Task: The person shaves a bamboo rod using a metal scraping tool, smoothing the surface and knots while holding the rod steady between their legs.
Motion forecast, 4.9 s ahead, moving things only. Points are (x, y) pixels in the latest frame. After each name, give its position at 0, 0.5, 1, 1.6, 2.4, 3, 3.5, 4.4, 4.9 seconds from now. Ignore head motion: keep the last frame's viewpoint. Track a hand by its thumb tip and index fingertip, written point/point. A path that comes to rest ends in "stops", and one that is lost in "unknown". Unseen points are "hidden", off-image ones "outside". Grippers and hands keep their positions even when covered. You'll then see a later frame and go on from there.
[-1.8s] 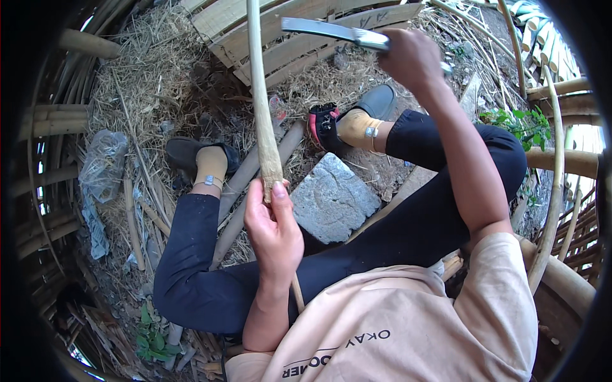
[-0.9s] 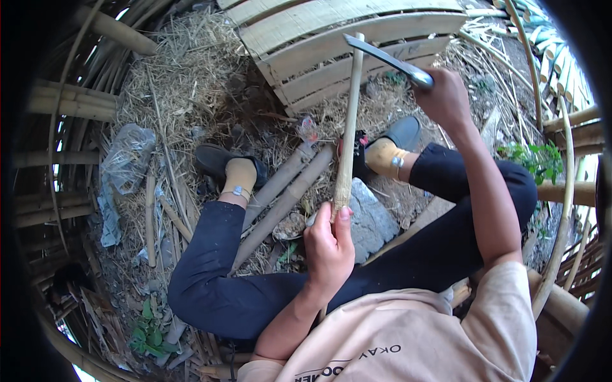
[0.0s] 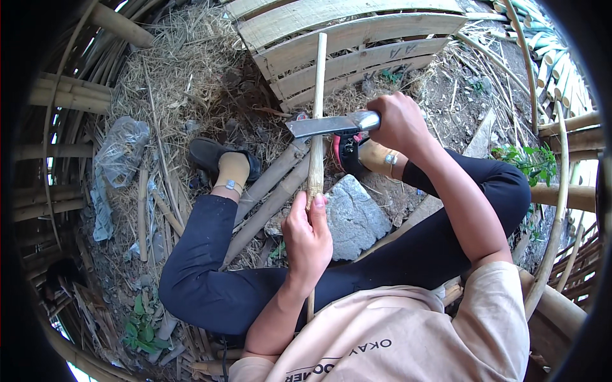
thin bamboo rod: (316, 174) (337, 175) (328, 178) (320, 174) (321, 182) (320, 176) (324, 176) (330, 187) (320, 179)
metal scraping knife: (356, 122) (400, 82) (360, 124) (349, 152) (344, 163) (359, 119) (351, 158) (373, 102) (349, 140)
left hand: (318, 195)/(322, 204) (337, 198)/(341, 206) (330, 200)/(330, 208) (325, 190)/(329, 198) (324, 192)/(327, 204) (326, 192)/(328, 204) (327, 187)/(336, 201) (333, 202)/(328, 212) (326, 191)/(323, 202)
right hand: (375, 128)/(373, 119) (400, 95)/(397, 89) (382, 128)/(379, 123) (373, 153)/(371, 148) (370, 162)/(370, 153) (377, 132)/(376, 125) (368, 165)/(368, 159) (388, 114)/(390, 110) (367, 149)/(368, 144)

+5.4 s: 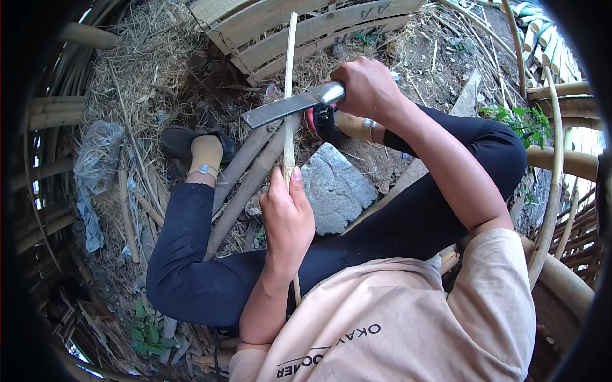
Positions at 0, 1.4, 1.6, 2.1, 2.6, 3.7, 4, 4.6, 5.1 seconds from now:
thin bamboo rod: (289, 153) (300, 156) (305, 155) (309, 155) (316, 154) (304, 152) (315, 162) (301, 148) (288, 146)
metal scraping knife: (320, 95) (335, 97) (348, 72) (391, 23) (354, 61) (355, 64) (354, 63) (377, 25) (367, 56)
left hand: (297, 168)/(296, 179) (308, 180)/(311, 193) (313, 182)/(315, 195) (316, 179)/(318, 192) (320, 181)/(328, 197) (308, 172)/(317, 191) (323, 182)/(326, 197) (298, 173)/(317, 187) (284, 169)/(304, 176)
right hand: (341, 96)/(340, 89) (354, 95)/(350, 86) (366, 79)/(360, 69) (383, 36)/(392, 39) (371, 70)/(364, 57) (349, 76)/(353, 72) (364, 67)/(363, 61) (371, 43)/(385, 52) (359, 69)/(362, 61)

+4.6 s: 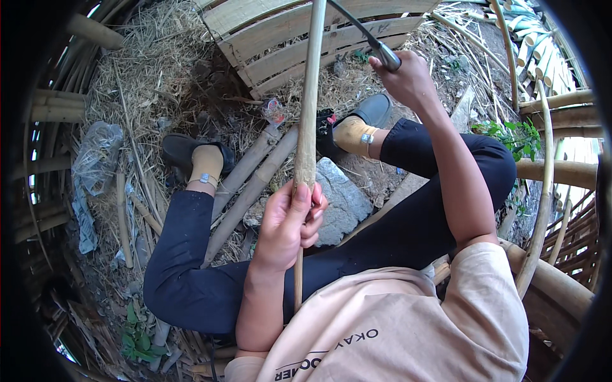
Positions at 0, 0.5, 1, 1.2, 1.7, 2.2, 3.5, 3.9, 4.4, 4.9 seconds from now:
thin bamboo rod: (305, 160) (292, 159) (320, 172) (314, 174) (305, 164) (308, 172) (311, 175) (322, 171) (306, 165) (327, 182)
metal scraping knife: (377, 46) (367, 76) (368, 62) (363, 63) (368, 69) (347, 84) (354, 78) (374, 53) (401, 37) (380, 57)
left hand: (301, 183)/(318, 197) (288, 180)/(306, 187) (314, 189)/(329, 206) (315, 193)/(327, 209) (304, 180)/(316, 192) (309, 194)/(318, 208) (313, 197)/(321, 209) (323, 192)/(329, 204) (308, 189)/(316, 195) (328, 204)/(328, 199)
right hand: (370, 63)/(383, 72) (359, 87)/(361, 80) (383, 78)/(378, 66) (381, 73)/(379, 64) (374, 81)/(373, 72) (371, 84)/(364, 71) (375, 86)/(369, 77) (393, 62)/(389, 51) (393, 54)/(399, 57) (390, 70)/(384, 62)

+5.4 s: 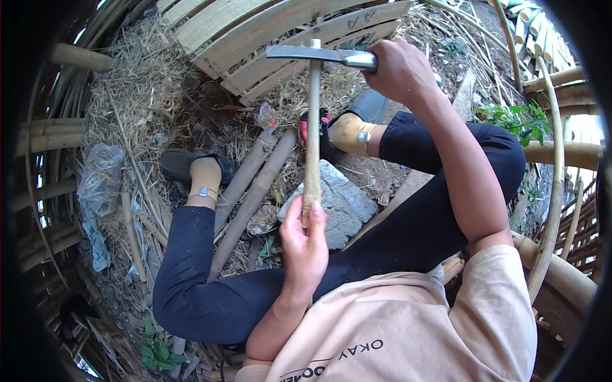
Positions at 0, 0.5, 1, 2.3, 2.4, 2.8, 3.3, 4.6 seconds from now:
thin bamboo rod: (312, 186) (317, 189) (331, 205) (290, 171) (287, 174) (283, 180) (264, 171) (285, 175)
metal scraping knife: (346, 58) (351, 47) (367, 23) (311, 151) (310, 152) (305, 151) (317, 109) (315, 105)
left hand: (319, 202)/(321, 192) (321, 209)/(327, 202) (326, 227)/(329, 219) (297, 178)/(296, 170) (294, 180)/(293, 174) (286, 186)/(294, 192) (272, 184)/(284, 192) (293, 194)/(293, 205)
right hand: (376, 67)/(377, 60) (373, 57)/(368, 44) (387, 40)/(390, 36) (342, 149)/(341, 142) (337, 150)/(335, 142) (327, 142)/(320, 133) (332, 121)/(327, 116) (340, 109)/(339, 103)

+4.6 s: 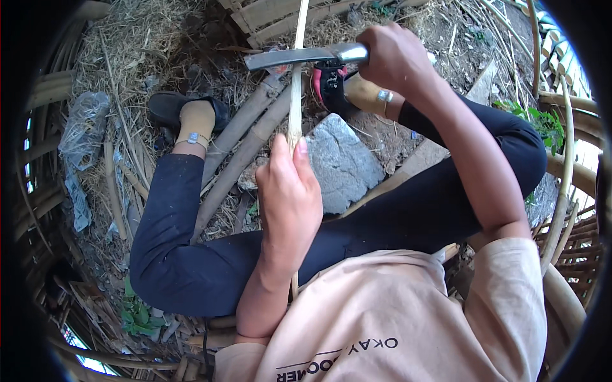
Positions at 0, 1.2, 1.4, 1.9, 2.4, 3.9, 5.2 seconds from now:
thin bamboo rod: (295, 124) (307, 130) (306, 120) (284, 124) (295, 123) (283, 121) (284, 116)
metal scraping knife: (335, 53) (393, 1) outside (320, 107) (367, 25) (377, 9) (363, 53)
left hand: (303, 147)/(300, 160) (317, 146)/(314, 161) (312, 134)/(315, 150) (292, 133)/(295, 135) (302, 139)/(301, 153) (288, 139)/(296, 155) (290, 135)/(292, 149)
right hand: (364, 63)/(362, 56) (398, 13)/(409, 17) (383, 12)/(398, 18) (341, 111)/(347, 104) (380, 33)/(375, 26) (381, 28)/(379, 20) (356, 66)/(365, 62)

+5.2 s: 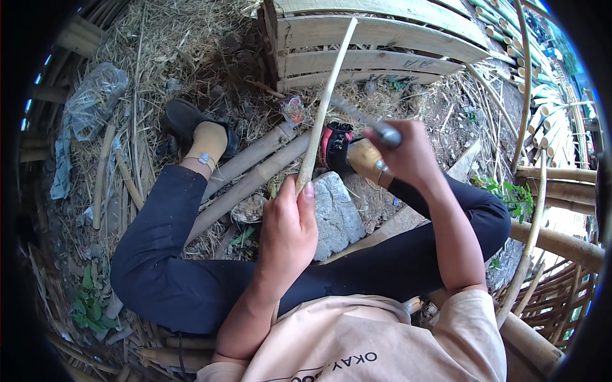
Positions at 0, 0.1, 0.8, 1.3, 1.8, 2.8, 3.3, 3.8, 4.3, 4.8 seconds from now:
thin bamboo rod: (307, 167) (303, 168) (307, 174) (306, 178) (313, 171) (331, 194) (330, 181) (310, 171) (304, 154) (303, 146)
metal scraping knife: (377, 127) (349, 152) (381, 104) (340, 141) (357, 114) (391, 91) (413, 85) (419, 97) (438, 99) (355, 173)
left hand: (310, 184)/(306, 195) (308, 185)/(304, 194) (308, 194)/(303, 202) (318, 188)/(311, 199) (315, 190)/(314, 204) (336, 215)/(329, 224) (337, 214)/(334, 222) (310, 191)/(309, 203) (306, 190)/(313, 199) (294, 181)/(309, 189)
right hand: (369, 137)/(376, 135) (359, 158)/(360, 152) (390, 119)/(389, 112) (362, 146)/(360, 140) (377, 116)/(376, 108) (403, 107)/(401, 98) (422, 100)/(424, 98) (447, 98)/(446, 93) (437, 109)/(444, 109) (370, 181)/(378, 170)

